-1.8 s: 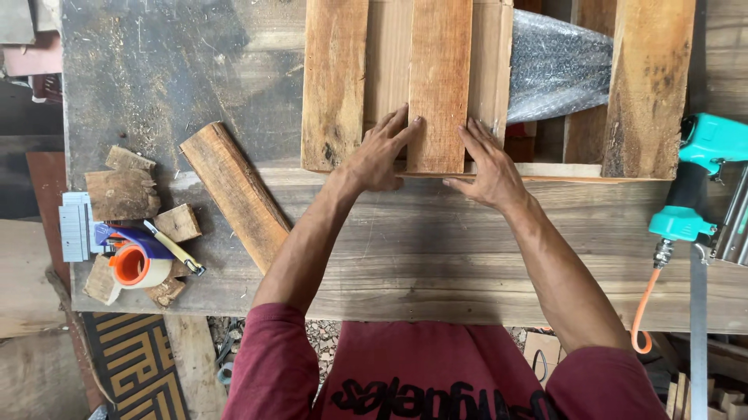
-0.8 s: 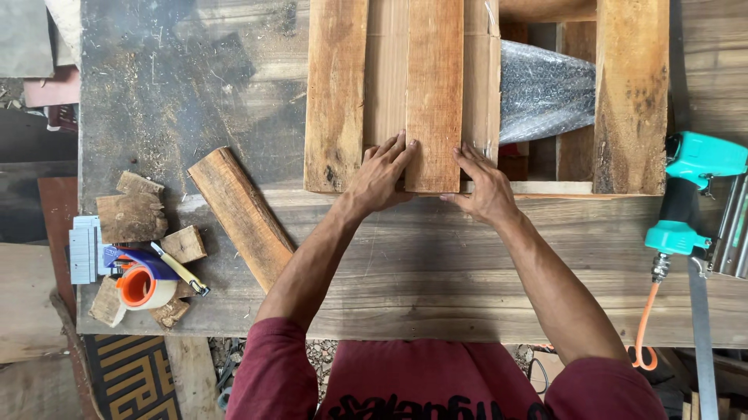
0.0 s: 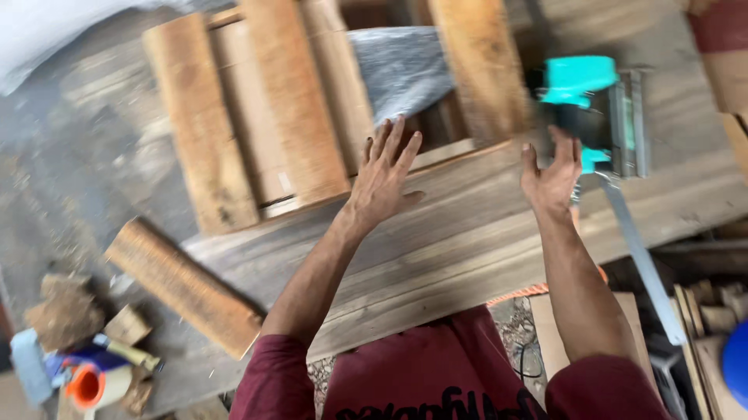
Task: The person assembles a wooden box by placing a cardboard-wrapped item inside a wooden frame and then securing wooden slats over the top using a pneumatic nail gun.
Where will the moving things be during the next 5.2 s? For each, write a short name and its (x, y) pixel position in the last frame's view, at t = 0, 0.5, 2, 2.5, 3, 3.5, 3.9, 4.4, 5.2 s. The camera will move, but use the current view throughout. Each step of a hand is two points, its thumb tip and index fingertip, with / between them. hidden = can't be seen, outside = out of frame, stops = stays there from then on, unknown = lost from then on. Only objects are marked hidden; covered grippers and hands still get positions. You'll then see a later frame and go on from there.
teal pneumatic nail gun: (588, 114) (553, 126) (426, 189) (410, 150) (430, 148) (428, 152) (418, 155) (400, 162) (361, 166)
left hand: (418, 194)/(419, 133) (554, 160)/(559, 135) (334, 198)/(349, 140) (284, 178)/(313, 160) (297, 184)/(309, 170) (302, 189)/(309, 169) (288, 180)/(307, 168) (305, 186)/(314, 163) (305, 178)/(315, 162)
right hand: (528, 146)/(550, 126) (530, 149)/(551, 125) (415, 235)/(424, 206) (437, 181)/(436, 165) (448, 181)/(445, 161) (449, 183)/(447, 164) (441, 185)/(439, 166) (412, 195)/(423, 175) (379, 194)/(381, 173)

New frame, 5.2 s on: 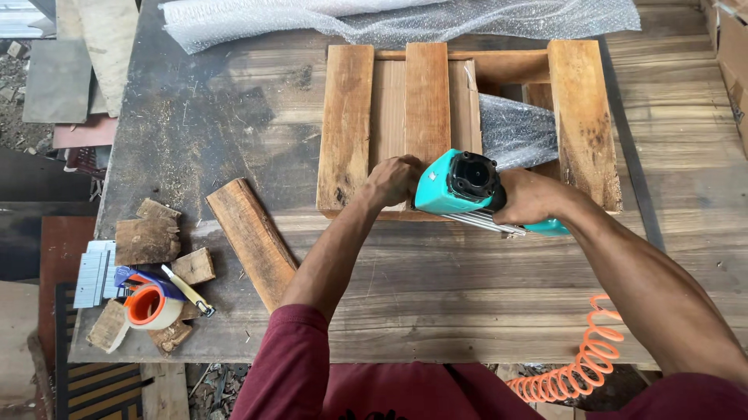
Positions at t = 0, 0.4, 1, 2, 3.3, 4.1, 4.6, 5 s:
teal pneumatic nail gun: (482, 194) (483, 196) (486, 196) (502, 197) (516, 196) (534, 205) (630, 242) (688, 244)
left hand: (409, 195)/(421, 185) (410, 193)/(416, 189) (405, 192)/(414, 188) (410, 182)/(423, 175) (416, 184)/(424, 182) (416, 190)/(419, 185) (459, 203)/(463, 182) (511, 224)/(503, 195)
right hand: (495, 219)/(495, 205) (491, 220)/(497, 211) (493, 224)/(497, 214) (512, 226)/(509, 220) (522, 226)/(521, 222) (531, 236)/(540, 222) (620, 266)/(615, 243) (681, 268)/(680, 251)

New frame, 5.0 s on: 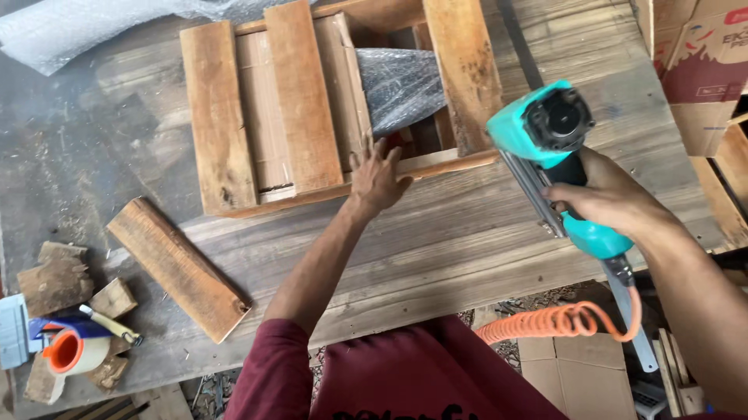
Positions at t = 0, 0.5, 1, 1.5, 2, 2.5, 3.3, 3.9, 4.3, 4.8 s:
wooden crate with wrapped item: (339, 99) (339, 99) (339, 99) (351, 95) (352, 96) (356, 101) (345, 117) (335, 131) (341, 131) (334, 140)
light wooden slat: (303, 96) (303, 96) (303, 96) (303, 96) (303, 96) (296, 101) (291, 142) (295, 161) (286, 160) (292, 146)
teal pneumatic nail gun: (556, 166) (587, 160) (549, 170) stops
left hand: (411, 179)/(399, 151) (480, 177)/(476, 143) (449, 170)/(447, 148) (459, 169)/(442, 158) (315, 166)/(287, 151) (237, 177)/(216, 180) (244, 229)/(242, 250) (301, 270)/(296, 288) (248, 189)/(208, 181) (256, 117)/(226, 108)
right hand: (549, 193)/(551, 174) (577, 178)/(596, 144) (520, 186)/(543, 159) (502, 159)/(517, 125) (375, 195)/(375, 158) (309, 189)/(333, 151) (328, 237)/(340, 181) (372, 227)/(360, 172) (341, 226)/(354, 177) (342, 223)/(381, 179)

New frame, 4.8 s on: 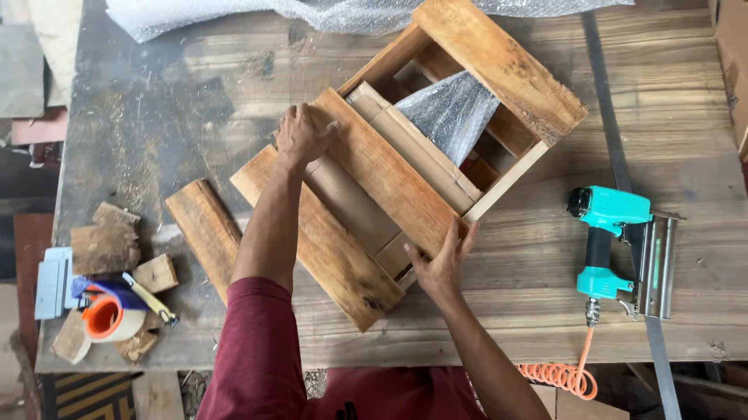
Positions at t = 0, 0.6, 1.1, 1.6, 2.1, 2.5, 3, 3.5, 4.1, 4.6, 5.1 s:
wooden crate with wrapped item: (409, 166) (406, 179) (364, 187) (406, 163) (405, 154) (400, 151) (377, 140) stops
light wooden slat: (388, 173) (393, 192) (373, 230) (427, 192) (423, 171) (423, 171) (423, 171) (432, 142) (419, 132) (411, 128) (411, 128)
left hand: (339, 128)/(310, 113) (335, 143)/(303, 137) (297, 231)/(263, 239) (361, 237)/(329, 231) (322, 223)/(319, 182) (327, 222)/(325, 190) (405, 232)/(375, 217) (418, 225)/(403, 210) (416, 226)/(392, 204) (413, 226)/(391, 206) (535, 261)/(533, 232)
right hand: (404, 251)/(453, 217) (423, 260)/(453, 227) (444, 230)/(441, 177) (462, 175)/(478, 131) (382, 304)/(373, 258) (413, 296)/(391, 266) (509, 205)/(487, 179) (447, 215)/(442, 184) (450, 214)/(443, 188) (463, 212)/(467, 180) (571, 251)/(608, 225)

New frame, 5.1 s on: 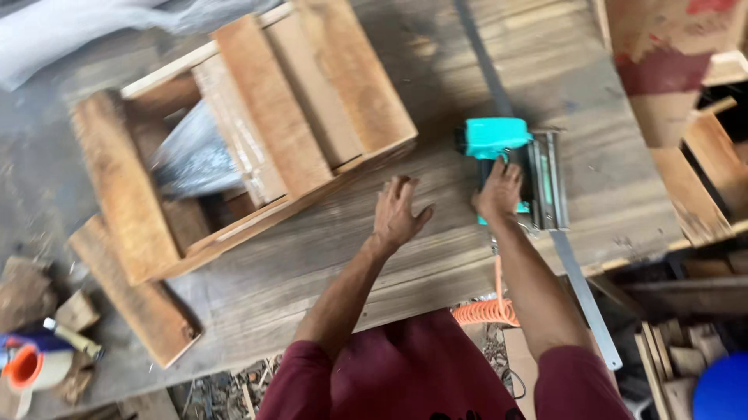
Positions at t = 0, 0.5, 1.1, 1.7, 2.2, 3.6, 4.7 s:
teal pneumatic nail gun: (507, 169) (504, 173) (427, 186) (331, 175) (339, 165) (475, 165) (467, 198)
left hand: (430, 208)/(417, 180) (481, 228)/(479, 211) (384, 182)/(371, 131) (298, 198)/(284, 157) (303, 195)/(292, 154) (437, 168)/(429, 112) (224, 250)/(204, 253)
right hand: (476, 191)/(501, 157) (480, 199)/(511, 166) (447, 230)/(438, 213) (350, 207)/(371, 198) (360, 197)/(373, 191) (470, 189)/(483, 155) (320, 209)/(320, 178)

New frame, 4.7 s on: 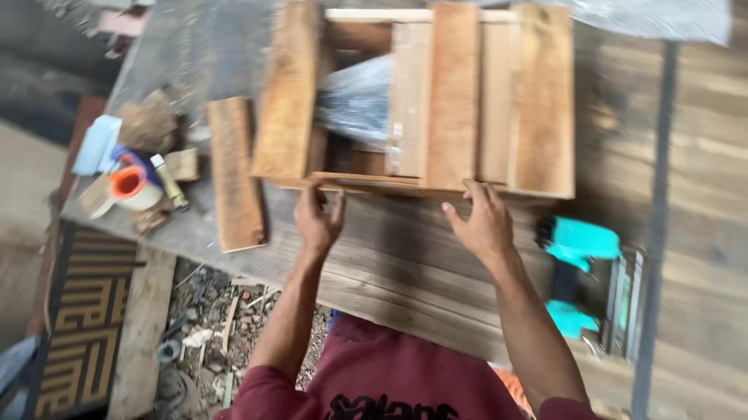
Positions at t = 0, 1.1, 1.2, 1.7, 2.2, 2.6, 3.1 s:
darker knotted wooden slat: (236, 173) (192, 101) (225, 82) (377, 104) (372, 95) stops
left hand: (341, 192)/(325, 184) (235, 187)/(192, 166) (258, 182)/(204, 144) (355, 208)/(346, 141) (353, 197)/(349, 137) stops
right hand: (448, 208)/(464, 182) (210, 176)/(235, 139) (261, 153)/(283, 124) (386, 152)/(409, 135) (358, 187)/(381, 146) (381, 192)/(384, 150) (384, 196)/(386, 152)

